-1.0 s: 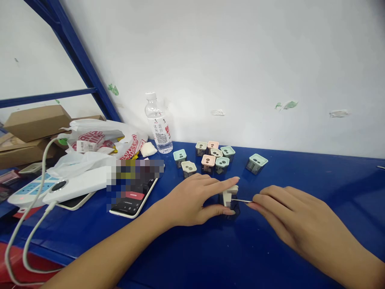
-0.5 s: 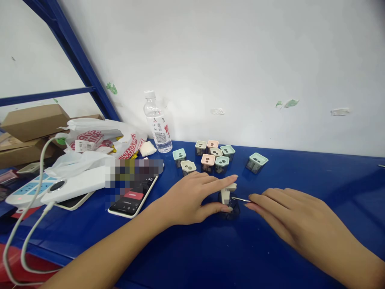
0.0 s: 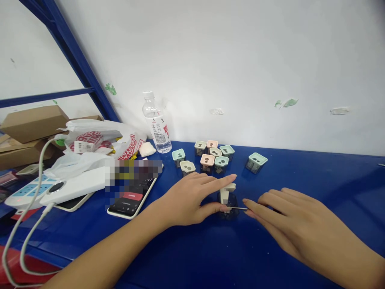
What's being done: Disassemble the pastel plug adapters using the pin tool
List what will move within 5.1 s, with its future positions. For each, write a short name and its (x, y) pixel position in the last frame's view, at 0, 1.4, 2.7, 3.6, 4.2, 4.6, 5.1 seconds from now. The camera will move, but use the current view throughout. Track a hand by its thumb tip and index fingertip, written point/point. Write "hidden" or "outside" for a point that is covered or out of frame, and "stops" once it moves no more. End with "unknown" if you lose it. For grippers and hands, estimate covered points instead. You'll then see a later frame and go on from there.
thin metal pin tool: (242, 209) hidden hidden hidden hidden (253, 203) (256, 207)
beige adapter top: (227, 193) (237, 202) (236, 201) (235, 200) (239, 207) (232, 191) (244, 210)
small clear plastic cover: hidden (226, 192) (225, 191) (226, 191) (225, 196) (219, 185) (231, 196)
left hand: (228, 209)/(235, 180) (232, 200)/(244, 174) (234, 206)/(243, 168) (230, 196)/(235, 170) (233, 202)/(217, 203) (229, 188)/(208, 191) (242, 207)/(239, 187)
right hand: (259, 209)/(245, 206) (256, 210)/(241, 211) (253, 208)/(251, 228) (246, 207)/(248, 228) (253, 213)/(248, 232) (245, 208)/(231, 199) (233, 219)/(229, 205)

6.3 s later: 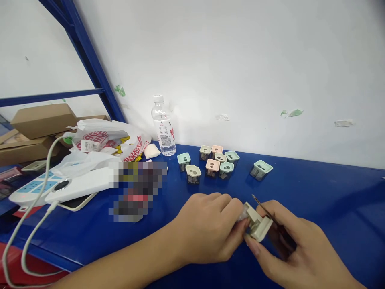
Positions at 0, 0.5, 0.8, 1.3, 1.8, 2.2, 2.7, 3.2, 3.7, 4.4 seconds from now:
thin metal pin tool: (265, 210) (254, 195) (246, 197) (245, 198) (246, 200) (250, 195) (249, 198) (247, 197) (257, 203) (242, 225)
beige adapter top: (258, 225) (249, 212) (246, 211) (244, 211) (239, 212) (210, 183) (196, 169) (195, 166) (193, 162) (193, 162)
dark translucent adapter base: (233, 218) (233, 218) (233, 218) (233, 218) (235, 224) (215, 198) (198, 177) (196, 174) (194, 171) (194, 171)
small clear plastic cover: (243, 214) (226, 201) (231, 204) hidden hidden hidden hidden hidden hidden hidden
pink adapter top: (212, 165) (212, 165) (212, 165) (212, 165) (212, 165) (212, 165) (212, 165) (215, 166) (228, 196) (230, 228)
dark translucent adapter base: (212, 173) (212, 173) (212, 173) (212, 173) (212, 173) (212, 173) (212, 173) (214, 173) (239, 199) (241, 231)
beige adapter with dark base: (193, 173) (193, 173) (193, 173) (193, 173) (193, 173) (193, 173) (187, 164) (183, 157) stops
mint adapter with dark base: (184, 160) (184, 160) (184, 160) (184, 160) (184, 160) (184, 160) (182, 153) (179, 150) stops
left hand: (245, 219)/(236, 224) (231, 194)/(221, 207) (238, 205)/(224, 214) (235, 209)/(228, 215) (245, 230)/(241, 201) (213, 192)/(206, 182) (198, 176)/(195, 166) (208, 179)/(213, 169) (236, 212)/(222, 205) (247, 256)/(226, 229)
right hand: (248, 235)/(253, 234) (245, 198)/(240, 196) (238, 198)/(235, 204) (237, 202)/(235, 209) (238, 204)/(233, 203) (243, 199)/(240, 198) (242, 202)/(241, 205) (242, 203)/(239, 205) (240, 216)/(239, 184) (250, 237)/(236, 231)

